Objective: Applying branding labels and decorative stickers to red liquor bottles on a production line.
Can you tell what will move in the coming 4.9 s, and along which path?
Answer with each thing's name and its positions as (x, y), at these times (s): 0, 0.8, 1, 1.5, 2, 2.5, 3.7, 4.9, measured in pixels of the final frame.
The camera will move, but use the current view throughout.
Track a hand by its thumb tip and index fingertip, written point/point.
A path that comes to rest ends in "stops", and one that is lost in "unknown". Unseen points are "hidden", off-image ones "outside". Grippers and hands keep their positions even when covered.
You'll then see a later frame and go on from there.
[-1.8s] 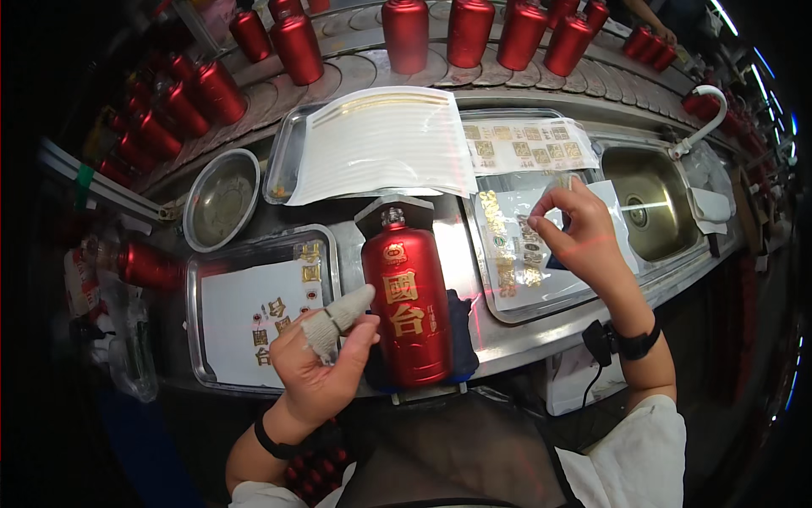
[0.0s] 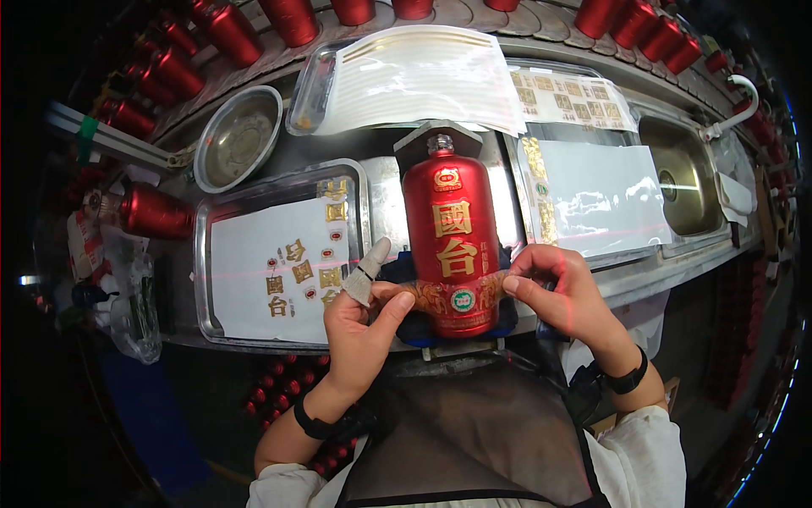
gold ornamental band sticker with green seal: (462, 300) (462, 300) (461, 300) (461, 301) (461, 300) (461, 301) (461, 295) (476, 292)
left hand: (408, 298)/(382, 245) (410, 290)/(376, 227) (443, 301)/(397, 226) (437, 298)/(398, 228) (430, 290)/(401, 230) (434, 296)/(404, 234) (457, 300)/(412, 229) (454, 314)/(416, 232)
right hand: (508, 283)/(513, 285) (501, 278)/(508, 241) (483, 292)/(497, 237) (485, 288)/(497, 237) (485, 291)/(496, 236) (488, 289)/(496, 234) (486, 284)/(497, 231) (494, 302)/(509, 242)

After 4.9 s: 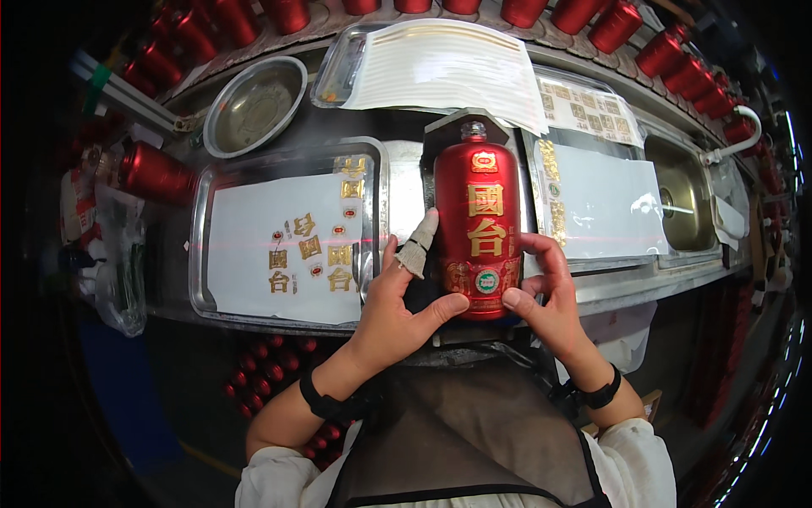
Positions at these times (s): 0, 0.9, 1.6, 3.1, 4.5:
dark blue scraper: hidden (531, 290) (533, 263) (528, 300) (531, 293)
left hand: (465, 302)/(433, 217) (471, 297)/(429, 210) (484, 301)/(432, 209) (463, 332)/(435, 232) (480, 277)/(430, 197)
right hand: (505, 293)/(520, 237) (525, 287)/(546, 264) (519, 279)/(527, 255) (532, 267)/(548, 254) (515, 293)/(537, 273)

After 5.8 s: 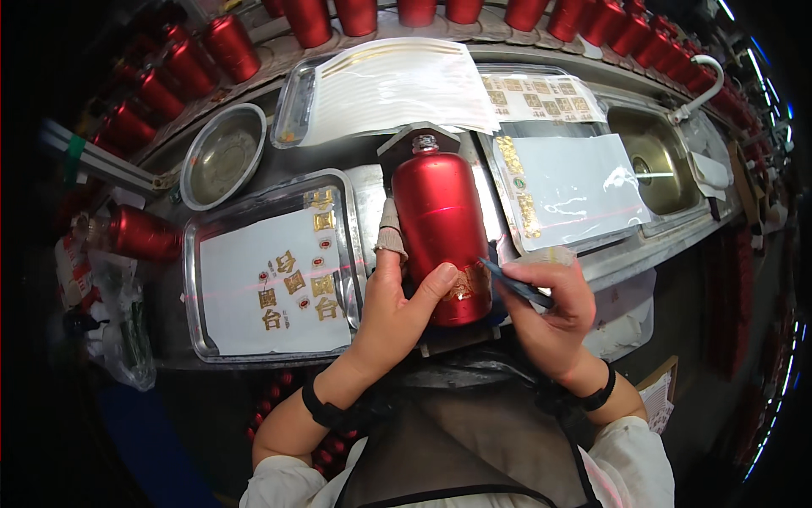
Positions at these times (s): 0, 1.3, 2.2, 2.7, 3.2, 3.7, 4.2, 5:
red liquor bottle with gold characters: (440, 231) (433, 219) (432, 233) stops
gold ornamental band sticker with green seal: (464, 282) hidden (451, 288) (445, 286) (442, 291) (438, 292) (435, 293) (451, 292)
dark blue scraper: (518, 286) (514, 277) (510, 276) (511, 280) (504, 280) (525, 273) (503, 277) (510, 290)
left hand: (450, 266)/(415, 209) (474, 321)/(469, 230) (440, 277)/(390, 215) (454, 297)/(405, 226) (443, 340)/(392, 230) (446, 326)/(394, 227) (442, 324)/(402, 233) (430, 325)/(444, 279)
right hand: (501, 293)/(506, 279) (501, 266)/(510, 245) (472, 270)/(487, 276) (476, 286)/(487, 278) (492, 284)/(497, 258) (513, 267)/(521, 255) (507, 262)/(518, 247) (502, 297)/(513, 284)

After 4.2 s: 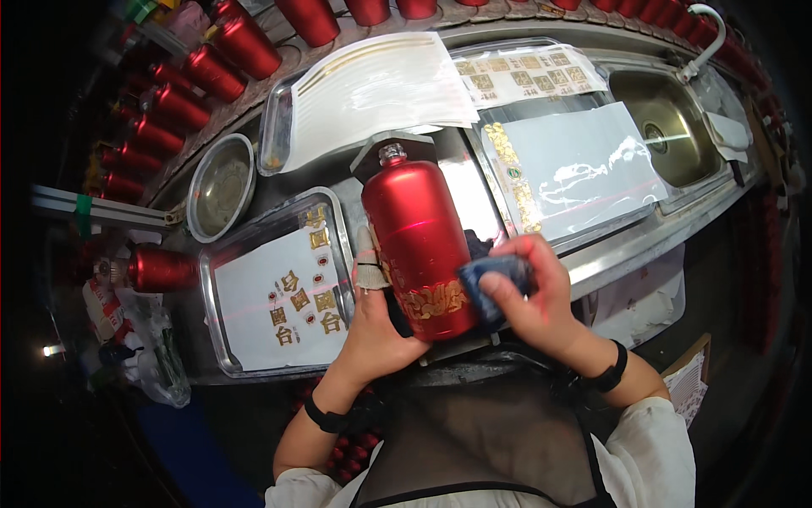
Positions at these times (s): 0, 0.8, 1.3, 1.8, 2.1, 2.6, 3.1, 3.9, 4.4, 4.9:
gold ornamental band sticker with green seal: (429, 301) (443, 300) (445, 296) (463, 289) stops
dark blue scraper: (492, 283) (500, 297) (497, 320) (460, 350) (497, 268) (467, 81) (466, 75) (458, 77) (405, 86) (508, 233)
thin gold strip sticker: hidden hidden hidden hidden hidden (367, 63) (376, 65) (370, 64) (321, 66) (327, 205)
left hand: (441, 330)/(390, 244) (428, 332)/(432, 289) (444, 320)/(417, 256) (436, 327)/(433, 257) (453, 341)/(419, 251) (364, 331)/(289, 262) (344, 315)/(287, 254) (342, 293)/(288, 244) (258, 203)/(237, 168) (268, 237)/(266, 162)
right hand: (496, 268)/(508, 249) (494, 304)/(501, 292) (495, 321)/(489, 303) (475, 337)/(459, 327) (497, 266)/(497, 246) (439, 51)/(456, 57) (449, 50)/(460, 50) (445, 45)/(453, 48) (370, 55)/(379, 51) (428, 172)/(445, 181)

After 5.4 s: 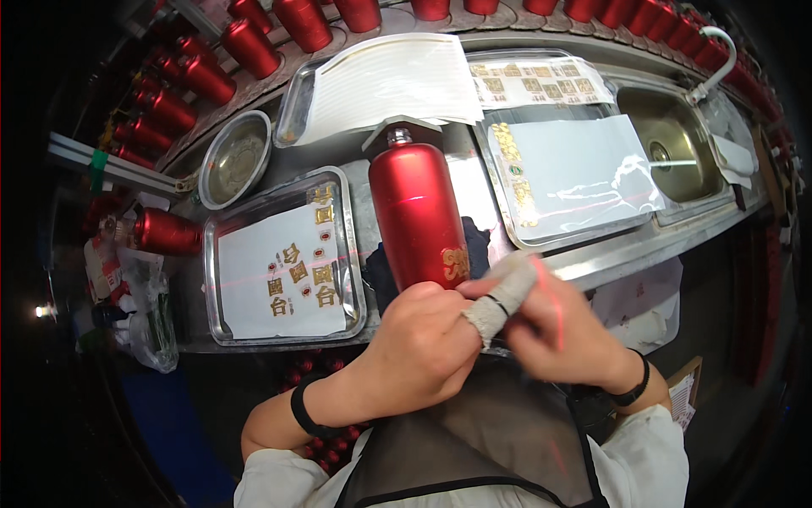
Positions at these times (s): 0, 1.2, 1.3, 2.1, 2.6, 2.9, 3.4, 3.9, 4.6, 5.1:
gold ornamental band sticker with green seal: (455, 263) (461, 263) (461, 263) (465, 262) (469, 259) (475, 258) (452, 262) (449, 262) (432, 268) (446, 263)
thin gold strip sticker: hidden (457, 304) (457, 304) (452, 305) (456, 304) (449, 305) (444, 303) (436, 304) stops
left hand: (472, 335)/(503, 284) (432, 307)/(386, 240) (432, 307)/(386, 240) (440, 309)/(388, 239) (409, 341)/(399, 288) (412, 344)/(419, 307) (400, 345)/(412, 310) (431, 325)/(455, 293) (401, 338)/(403, 304) (435, 318)/(458, 295)
right hand: (524, 311)/(498, 285) (486, 299)/(495, 305) (487, 299)/(495, 305) (461, 302)/(491, 296) (465, 299)/(492, 295) (461, 301)/(490, 294) (477, 295)/(485, 296) (473, 295)/(479, 292) (480, 300)/(488, 299) (481, 293)/(487, 291)

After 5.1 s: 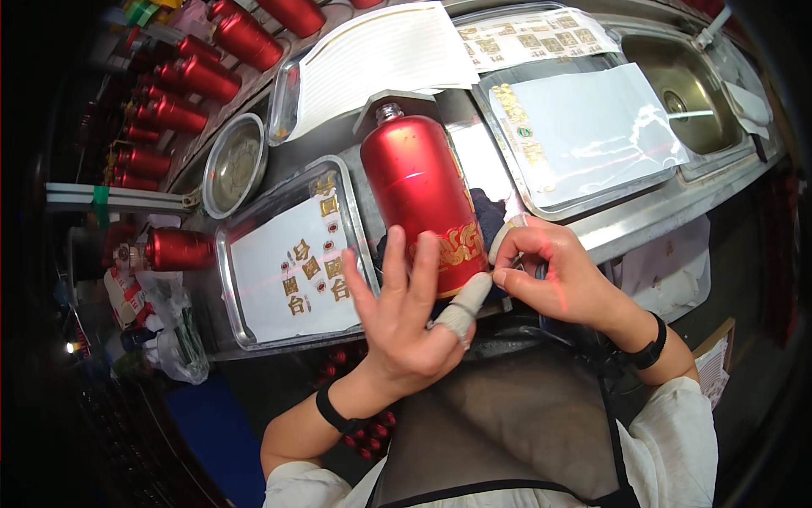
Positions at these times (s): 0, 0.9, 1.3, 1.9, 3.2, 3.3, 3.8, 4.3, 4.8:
gold ornamental band sticker with green seal: (459, 245) (456, 248) (473, 242) (437, 258) (439, 261) (439, 260) (456, 250) (449, 256) (467, 247)
thin gold strip sticker: (450, 293) (475, 282) (471, 285) (464, 291) (471, 288) (471, 288) (472, 288) (472, 289) (462, 290)
left hand: (454, 307)/(476, 280) (439, 315)/(451, 289) (466, 287)/(484, 253) (430, 320)/(423, 293) (435, 319)/(434, 293) (435, 318)/(435, 293) (482, 286)/(498, 257) (442, 320)/(432, 290) (465, 299)/(489, 274)

